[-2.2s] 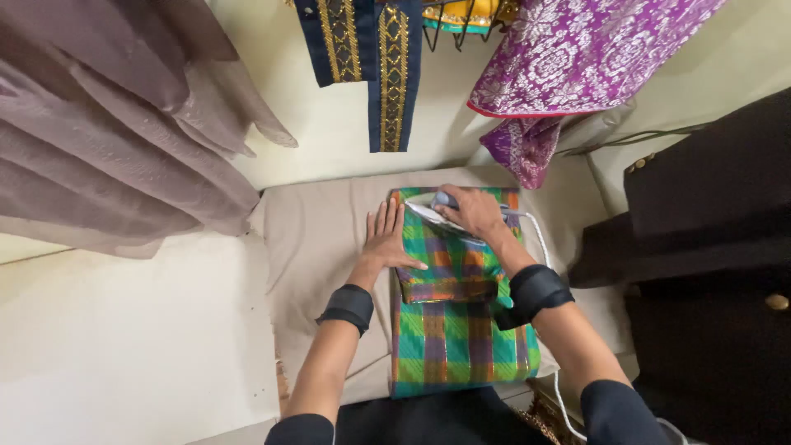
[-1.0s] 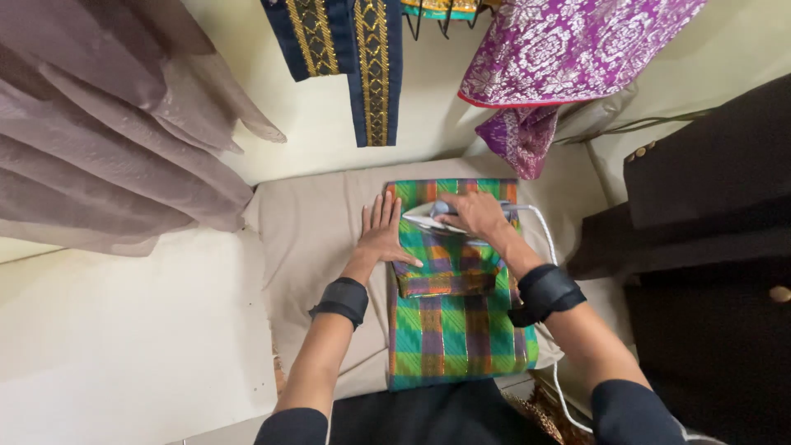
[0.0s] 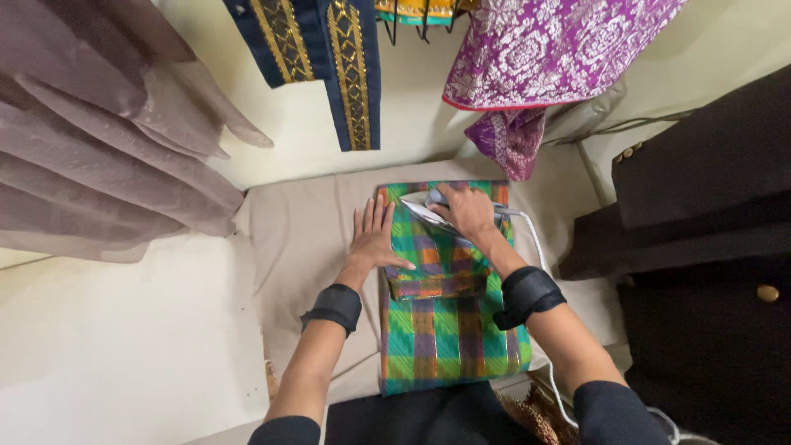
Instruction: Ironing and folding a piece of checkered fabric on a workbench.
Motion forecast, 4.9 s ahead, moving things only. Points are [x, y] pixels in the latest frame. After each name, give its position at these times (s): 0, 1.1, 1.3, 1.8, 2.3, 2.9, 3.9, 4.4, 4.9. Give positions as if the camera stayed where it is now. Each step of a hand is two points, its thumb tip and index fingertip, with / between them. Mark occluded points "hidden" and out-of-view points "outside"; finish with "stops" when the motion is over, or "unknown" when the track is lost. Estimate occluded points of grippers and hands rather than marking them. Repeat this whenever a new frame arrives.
grey-blue clothes iron: [442, 210] [443, 205] [440, 218] [446, 222] [454, 214] [471, 214] [486, 206] [486, 218] [504, 217]
left hand: [411, 270]/[388, 201] [412, 267]/[388, 199] [410, 268]/[387, 200] [410, 267]/[388, 199] [414, 230]/[388, 197] [445, 257]/[424, 196] [442, 266]/[426, 196] stops
right hand: [430, 208]/[441, 190] [429, 202]/[440, 184] [431, 214]/[438, 181] [446, 217]/[441, 185] [452, 204]/[452, 173] [472, 204]/[479, 171] [488, 198]/[493, 167] [492, 209]/[496, 178] [513, 202]/[520, 174]

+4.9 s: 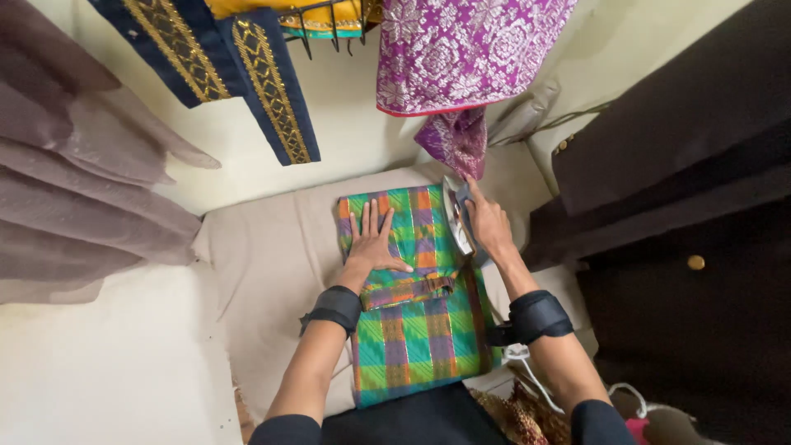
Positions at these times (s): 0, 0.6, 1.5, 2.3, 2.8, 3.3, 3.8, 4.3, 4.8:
grey-blue clothes iron: [462, 218] [454, 223] [441, 225] [419, 249] [414, 269] [407, 225] [403, 215] [402, 232] [397, 217]
left hand: [409, 273]/[388, 207] [400, 284]/[379, 220] [398, 286]/[378, 220] [384, 299]/[360, 232] [384, 302]/[361, 233] [382, 303]/[357, 234] [386, 293]/[357, 233] [386, 271]/[349, 229] [386, 272]/[348, 229]
right hand: [468, 203]/[471, 175] [456, 213]/[449, 180] [430, 216]/[433, 198] [419, 254]/[412, 234] [406, 274]/[400, 253] [399, 226]/[400, 206] [390, 208]/[395, 192] [390, 235]/[392, 214] [382, 213]/[389, 198]

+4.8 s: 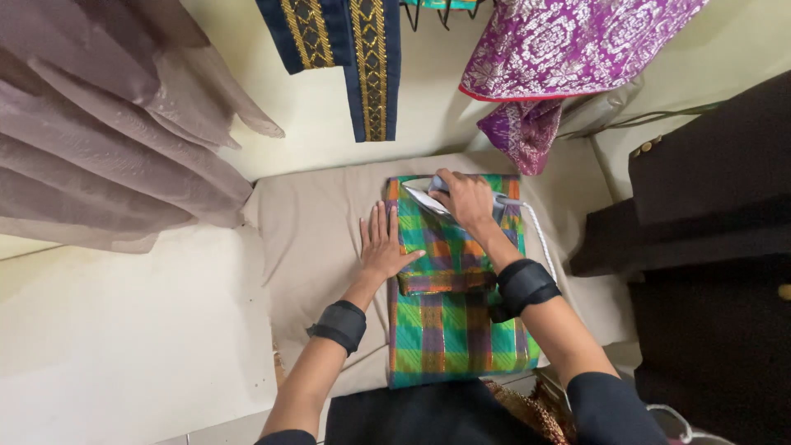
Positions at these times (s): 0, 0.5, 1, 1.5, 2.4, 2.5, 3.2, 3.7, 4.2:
grey-blue clothes iron: [445, 199] [457, 223] [494, 220] [498, 203] [556, 212] [559, 212] [564, 223] stops
left hand: [423, 253]/[389, 205] [423, 252]/[390, 205] [426, 245]/[443, 197] [462, 260]/[443, 200] [454, 235]/[438, 196] [434, 216]/[422, 180] [405, 198]/[386, 178] [400, 199]/[395, 186] [390, 208]/[377, 191]
right hand: [430, 193]/[440, 178] [444, 224]/[449, 204] [486, 206]/[503, 193] [492, 188]/[509, 173] [554, 194]/[569, 180] [557, 193]/[570, 179] [499, 210]/[520, 174] [499, 208]/[526, 170] [500, 215]/[520, 186]

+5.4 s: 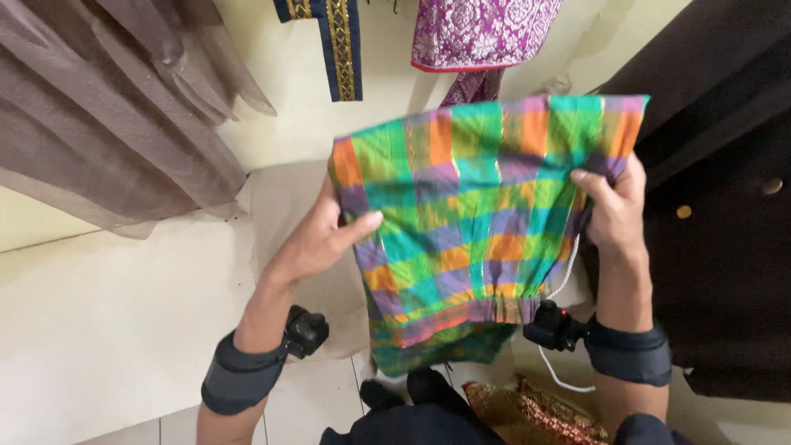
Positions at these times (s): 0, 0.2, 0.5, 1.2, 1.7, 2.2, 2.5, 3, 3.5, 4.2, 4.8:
green checkered fabric: [470, 229] [460, 208] [428, 224] [410, 244] [425, 265] [438, 280] [435, 288] [432, 288] [424, 247] [421, 261] [421, 255]
left hand: [377, 218]/[363, 152] [372, 146]/[354, 99] [359, 138]/[344, 122] [349, 166]/[337, 149] [360, 198]/[360, 179] [364, 250]/[376, 233] [366, 285]/[382, 276] [375, 222]/[359, 224] [366, 187]/[357, 178] [374, 223]/[351, 195] [395, 233]/[389, 197]
right hand: [578, 175]/[584, 140] [559, 117]/[572, 81] [486, 114]/[493, 96] [446, 153]/[452, 138] [481, 185]/[476, 178] [501, 237]/[493, 233] [500, 283]/[489, 285] [485, 211]/[483, 216] [470, 181]/[472, 160] [455, 206]/[463, 173] [436, 229]/[437, 190]

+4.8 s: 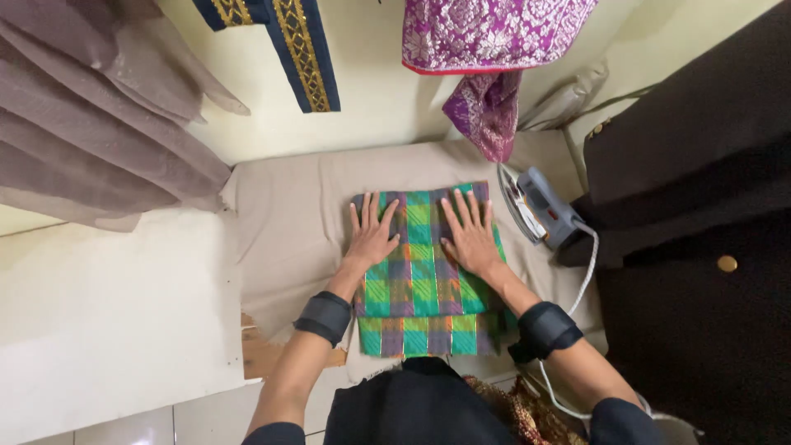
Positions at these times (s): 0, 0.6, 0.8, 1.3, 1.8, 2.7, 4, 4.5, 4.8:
green checkered fabric: [425, 269] [429, 263] [423, 275] [427, 291] [428, 282] [429, 282] [410, 205] stops
left hand: [398, 239]/[393, 201] [383, 302]/[391, 276] [378, 280]/[382, 263] [380, 351]/[388, 336] [374, 277]/[367, 254] [378, 237]/[364, 216] [368, 163]/[324, 137] [396, 215]/[376, 183] [392, 224]/[373, 191]
right hand: [443, 242]/[446, 199] [469, 302]/[453, 272] [483, 282]/[458, 258] [493, 350]/[461, 319] [474, 291]/[488, 257] [461, 264]/[485, 230] [443, 191]/[487, 139] [422, 232]/[434, 191] [423, 241]/[434, 200]

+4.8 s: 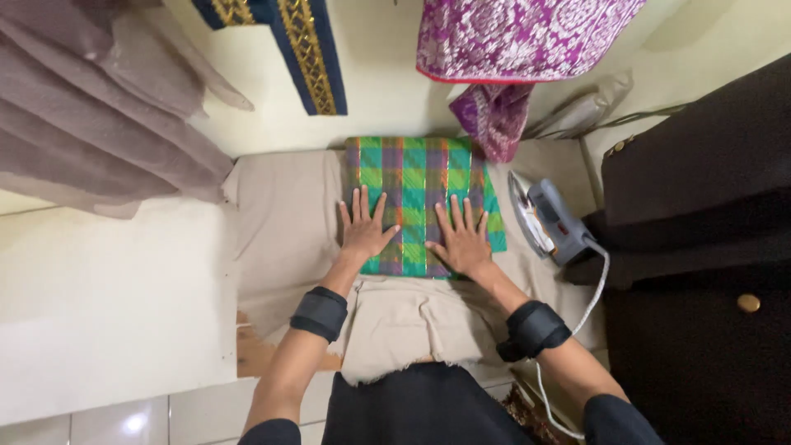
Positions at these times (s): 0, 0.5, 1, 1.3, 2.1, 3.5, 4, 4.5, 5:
green checkered fabric: [418, 208] [416, 204] [416, 204] [416, 204] [416, 204] [406, 206] [414, 201] [411, 230] [406, 238]
beige cover cloth: [408, 292] [403, 295] [391, 308] [383, 338] [361, 397] [421, 336] stops
left hand: [395, 224]/[378, 190] [371, 312]/[357, 267] [361, 332]/[370, 314] [350, 362]/[358, 347] [340, 353]/[333, 331] [370, 212]/[348, 203] [372, 199]/[366, 192] [362, 235]/[355, 219] [373, 239]/[344, 195]
right hand: [426, 245]/[440, 203] [434, 331]/[443, 296] [419, 348]/[427, 315] [421, 378]/[414, 355] [423, 382]/[428, 351] [449, 231]/[469, 203] [457, 216]/[468, 185] [462, 247]/[473, 221] [454, 246]/[477, 195]

